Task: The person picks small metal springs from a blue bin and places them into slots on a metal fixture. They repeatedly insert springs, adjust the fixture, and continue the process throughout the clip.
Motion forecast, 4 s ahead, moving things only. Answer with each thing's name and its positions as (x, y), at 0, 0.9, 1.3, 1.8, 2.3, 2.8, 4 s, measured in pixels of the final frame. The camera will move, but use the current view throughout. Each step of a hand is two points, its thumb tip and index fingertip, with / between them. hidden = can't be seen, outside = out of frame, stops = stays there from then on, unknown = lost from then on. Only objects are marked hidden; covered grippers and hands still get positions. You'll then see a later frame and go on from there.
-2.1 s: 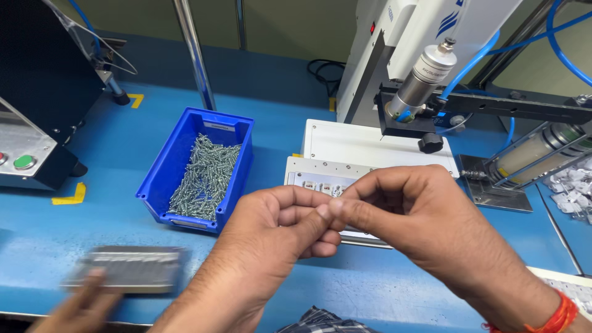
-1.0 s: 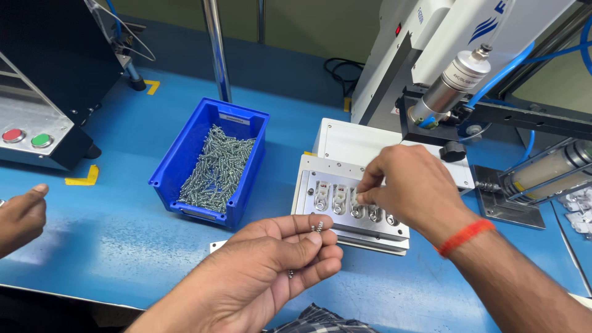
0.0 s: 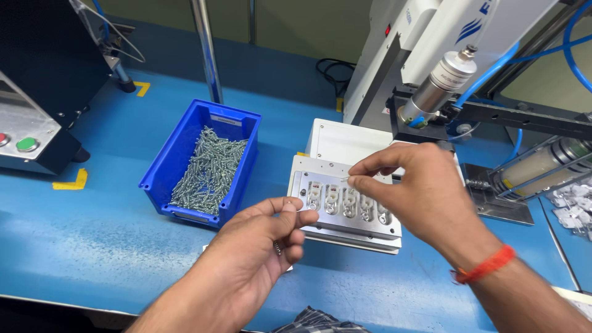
metal fixture plate with white inserts: (349, 203) (349, 203) (349, 203) (349, 203) (349, 203) (348, 200) (131, 144)
bunch of small metal springs: (278, 248) (293, 211) (306, 208) (322, 210) hidden hidden hidden
left hand: (296, 200)/(308, 211) (293, 209)/(308, 222) (303, 208)/(317, 227) (317, 208)/(334, 234) (279, 200)/(292, 223) (248, 221)/(262, 226) (179, 267)/(192, 272)
right hand: (352, 184)/(357, 175) (341, 198)/(345, 189) (343, 195)/(346, 186) (333, 217)/(325, 206) (331, 189)/(326, 177) (335, 227)/(336, 171) (237, 306)/(229, 275)

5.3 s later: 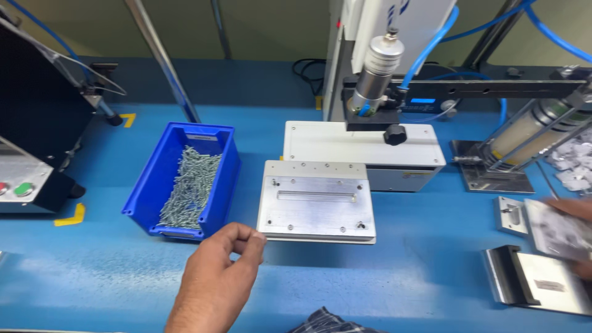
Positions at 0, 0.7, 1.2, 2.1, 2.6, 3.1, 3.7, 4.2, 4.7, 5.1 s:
metal fixture plate with white inserts: (561, 231) (314, 204) (316, 196) stops
bunch of small metal springs: hidden hidden hidden hidden (192, 189) (184, 182) (178, 184) (186, 183) (185, 190) (185, 190)
left hand: (262, 235)/(259, 248) (292, 271)/(278, 212) (285, 286)/(276, 207) (197, 190)/(191, 175) (204, 186)/(202, 190) (168, 176)/(187, 172) (169, 168)/(193, 164) (184, 167)/(202, 168) (190, 172)/(198, 176) (190, 174)/(194, 176)
right hand: (562, 282)/(541, 210) (322, 245)/(319, 174) (415, 91)/(410, 84) (388, 306)/(403, 264) (384, 310)/(405, 274) (382, 309)/(404, 272) stops

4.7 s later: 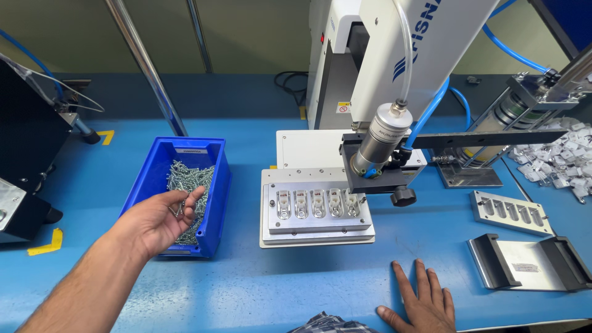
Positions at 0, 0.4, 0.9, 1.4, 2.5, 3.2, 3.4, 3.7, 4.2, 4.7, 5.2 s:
bunch of small metal springs: (180, 209) (181, 209) (182, 212) (329, 255) (346, 253) (350, 243) (356, 234) (374, 237) (362, 232) (332, 245) (350, 234)
left hand: (185, 190)/(193, 193) (185, 192)/(189, 194) (186, 189)/(196, 190) (339, 252)/(346, 261) (361, 251)/(369, 236) (373, 240)/(375, 229) (384, 230)/(382, 222) (409, 234)/(412, 222) (372, 220)/(384, 222) (355, 245)/(352, 228) (372, 243)/(378, 226)
right hand: (380, 305)/(396, 268) (380, 305)/(396, 268) (379, 307)/(395, 267) (374, 265)/(367, 240) (398, 190)/(398, 178) (408, 184)/(402, 170) (415, 185)/(416, 175) (390, 229)/(389, 224) (431, 182)/(428, 173) (412, 187)/(404, 183) (441, 209)/(445, 195)

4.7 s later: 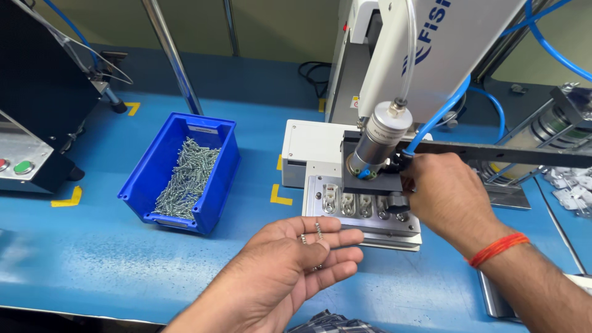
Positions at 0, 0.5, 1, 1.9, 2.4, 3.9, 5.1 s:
bunch of small metal springs: (314, 237) (334, 229) (296, 250) (283, 257) (291, 254) (266, 250) (191, 233)
left hand: (335, 240)/(340, 223) (353, 240)/(367, 225) (310, 244)/(321, 242) (294, 249)/(305, 246) (301, 247)/(313, 248) (278, 244)/(287, 248) (190, 227)/(205, 232)
right hand: (417, 191)/(409, 186) (443, 218)/(452, 204) (429, 172)/(422, 167) (426, 274)/(422, 272) (415, 261)/(409, 267) (336, 247)/(336, 219) (402, 240)/(404, 244)

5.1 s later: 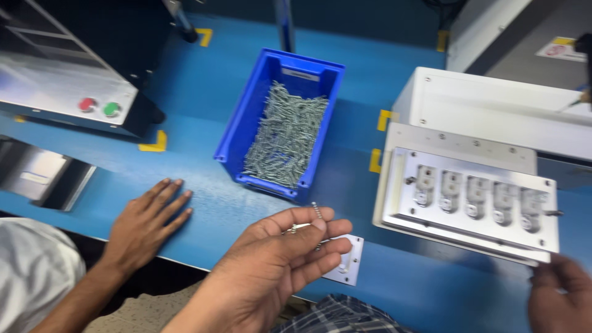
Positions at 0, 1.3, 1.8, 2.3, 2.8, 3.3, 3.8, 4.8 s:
bunch of small metal springs: (313, 223) (497, 277) (449, 237) (450, 241) (455, 243) (467, 249) (471, 257) (424, 234)
left hand: (316, 218)/(324, 221) (548, 291)/(532, 290) (473, 241)/(477, 233) (458, 246)/(458, 234) (461, 245)/(459, 234) (473, 253)/(471, 244) (477, 255)/(474, 246) (409, 216)/(425, 214)
right hand: (536, 247)/(533, 249) (544, 282)/(532, 258) (570, 205)/(575, 185) (513, 196)/(517, 191) (518, 201)/(525, 192) (513, 204)/(517, 199) (516, 204)/(522, 193) (489, 196)/(496, 185)

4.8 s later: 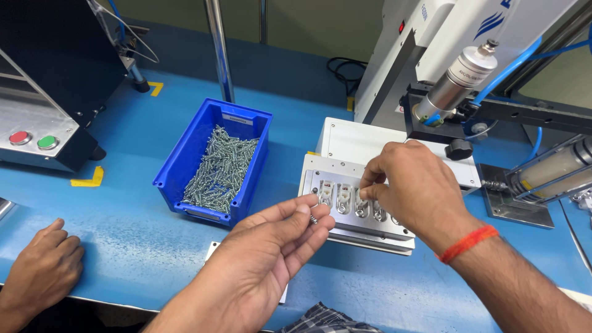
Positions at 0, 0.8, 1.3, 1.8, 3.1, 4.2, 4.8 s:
bunch of small metal springs: (314, 218) (312, 217) (331, 209) (292, 247) hidden (335, 183) hidden
left hand: (300, 203)/(316, 206) (298, 208)/(312, 205) (319, 193)/(332, 205) (294, 221)/(313, 227) (243, 226)/(248, 230) (335, 199)/(338, 201) (279, 162)/(291, 166)
right hand: (364, 197)/(368, 188) (364, 196)/(368, 189) (348, 215)/(346, 197) (357, 188)/(357, 180) (338, 187)/(344, 181) (345, 188)/(338, 185) (358, 171)/(357, 164)

